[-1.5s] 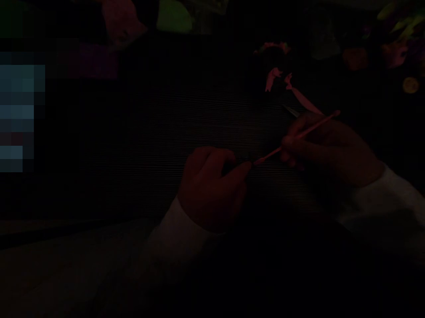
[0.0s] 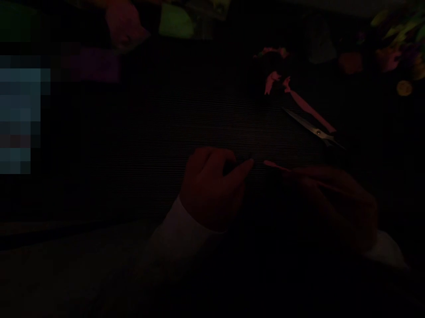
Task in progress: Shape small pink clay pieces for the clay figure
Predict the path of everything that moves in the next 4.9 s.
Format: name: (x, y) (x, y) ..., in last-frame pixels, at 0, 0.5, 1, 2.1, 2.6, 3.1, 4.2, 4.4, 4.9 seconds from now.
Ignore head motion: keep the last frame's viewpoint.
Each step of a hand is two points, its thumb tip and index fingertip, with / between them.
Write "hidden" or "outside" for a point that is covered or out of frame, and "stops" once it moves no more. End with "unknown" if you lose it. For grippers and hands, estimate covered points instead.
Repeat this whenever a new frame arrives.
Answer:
pink sculpting tool: (313, 180) (300, 199) (343, 168) (322, 170) (293, 170) (286, 168) (290, 161) (293, 158) (290, 161)
small black clay piece: (256, 163) (253, 165) (249, 159) hidden (249, 166) (252, 166) (250, 168) stops
left hand: (240, 176)/(250, 162) (238, 175)/(250, 161) (241, 171)/(246, 154) (239, 172)/(238, 168) (242, 174)/(244, 166) (243, 172)/(246, 165) (207, 166)/(211, 158) (116, 150)/(119, 142) (105, 152)/(105, 141)
right hand: (299, 186)/(293, 173) (284, 204)/(278, 192) (330, 183)/(332, 157) (319, 179)/(311, 164) (290, 179)/(284, 167) (285, 178)/(280, 167) (291, 168)/(283, 159) (294, 164)/(288, 155) (290, 166)/(286, 157)

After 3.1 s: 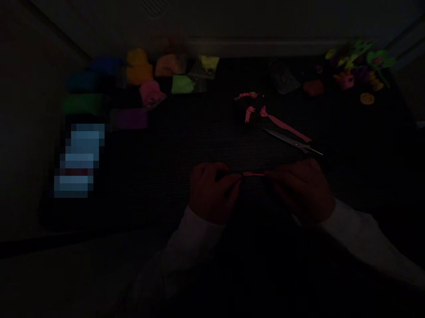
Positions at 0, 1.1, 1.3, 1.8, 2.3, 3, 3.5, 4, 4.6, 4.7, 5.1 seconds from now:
pink sculpting tool: (272, 175) (273, 169) (275, 166) (273, 168) (276, 173) (273, 175) (271, 174) (271, 174) (272, 174) (276, 173) (272, 176)
left hand: (237, 181)/(239, 176) (205, 178)/(208, 172) (151, 173)/(151, 168) (145, 175)/(145, 168) (231, 181)/(232, 174) (237, 180)/(239, 175) (237, 180)/(239, 177) (237, 180)/(239, 177) (236, 180)/(238, 175) (233, 178)/(236, 173) (231, 177)/(233, 171)
right hand: (273, 183)/(267, 174) (275, 174)/(268, 168) (276, 171)/(271, 164) (274, 172)/(270, 165) (275, 178)/(271, 174) (273, 182)/(268, 177) (271, 181)/(266, 175) (271, 182)/(266, 175) (272, 180)/(268, 175) stops

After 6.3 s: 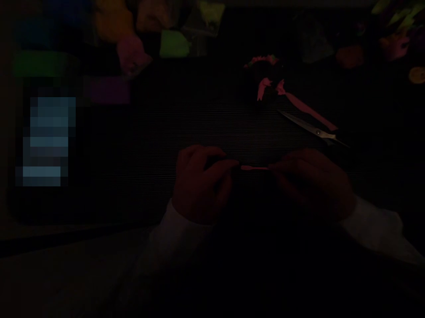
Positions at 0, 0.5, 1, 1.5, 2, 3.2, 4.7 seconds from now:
pink sculpting tool: (278, 169) (274, 168) (277, 167) (273, 169) (294, 153) (306, 158) (306, 158)
scissors with black handles: (320, 133) (320, 133) (320, 133) (320, 133) (320, 133) (372, 154) outside
small black clay piece: (242, 166) (243, 167) (245, 166) (244, 167) (246, 159) (266, 161) (314, 202)
left hand: (228, 172)/(237, 164) (229, 175)/(239, 164) (230, 175)/(238, 163) (230, 175)/(238, 162) (237, 166)/(242, 155) (256, 169)/(255, 151) (315, 217)/(307, 175)
right hand: (279, 178)/(273, 171) (277, 177)/(271, 170) (281, 175)/(275, 169) (278, 176)/(272, 170) (290, 160)/(286, 149) (368, 167)/(361, 152) (330, 215)/(313, 202)

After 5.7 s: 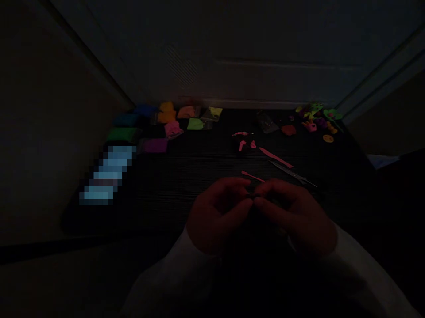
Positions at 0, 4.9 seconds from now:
scissors with black handles: (297, 177) (268, 183)
small black clay piece: (253, 195) (237, 169)
left hand: (251, 202)/(250, 185) (234, 171)/(236, 165)
right hand: (254, 202)/(253, 202) (283, 198)/(280, 190)

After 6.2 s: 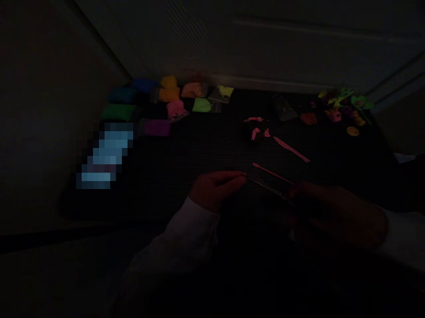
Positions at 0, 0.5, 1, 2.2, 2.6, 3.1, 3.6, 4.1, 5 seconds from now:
scissors with black handles: (280, 194) (285, 192) (293, 197) (298, 200) (297, 198) (314, 175) (313, 176) (366, 197) (366, 197)
small black clay piece: (249, 178) (225, 153) hidden (232, 171) (237, 171) (269, 186) (284, 201) (317, 232) (300, 236)
left hand: (247, 178)/(245, 176) (225, 149)/(222, 148) (224, 136)/(222, 138) (229, 169)/(229, 166) (234, 170)/(234, 163) (266, 186)/(263, 167) (279, 201)/(280, 181) (313, 235)/(326, 215) (294, 234)/(293, 237)
right hand: (297, 219)/(290, 203) (297, 224)/(290, 206) (303, 232)/(296, 213) (301, 227)/(295, 210) (300, 227)/(294, 208) (324, 195)/(324, 186) (329, 196)/(323, 183) (315, 244)/(300, 220) (301, 248)/(301, 239)

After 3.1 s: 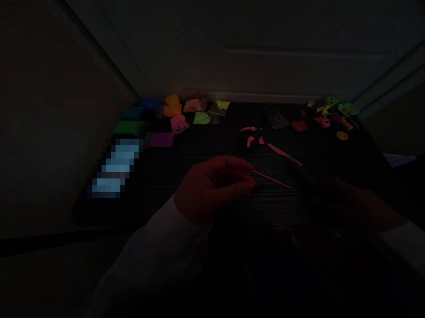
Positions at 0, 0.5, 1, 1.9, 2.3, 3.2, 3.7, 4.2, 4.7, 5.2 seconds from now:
scissors with black handles: (307, 178) (307, 179) (323, 189) stops
small black clay piece: (258, 186) (268, 198) (292, 220) (280, 226) (279, 225) (272, 225) (270, 221) (266, 219) (269, 219) (270, 217)
left hand: (255, 187)/(252, 171) (264, 199)/(264, 181) (288, 223)/(294, 204) (275, 224)/(275, 227) (274, 225)/(273, 224) (269, 220)/(266, 224) (266, 221)/(264, 221) (264, 221)/(263, 219) (267, 223)/(263, 216) (266, 225)/(263, 220)
right hand: (317, 196)/(318, 188) (323, 197)/(317, 185) (291, 231)/(282, 213) (282, 237)/(281, 229) (282, 235)/(278, 230) (276, 233)/(271, 227) (272, 232)/(269, 226) (277, 230)/(270, 223) (274, 227)/(271, 223) (272, 223)/(271, 225)

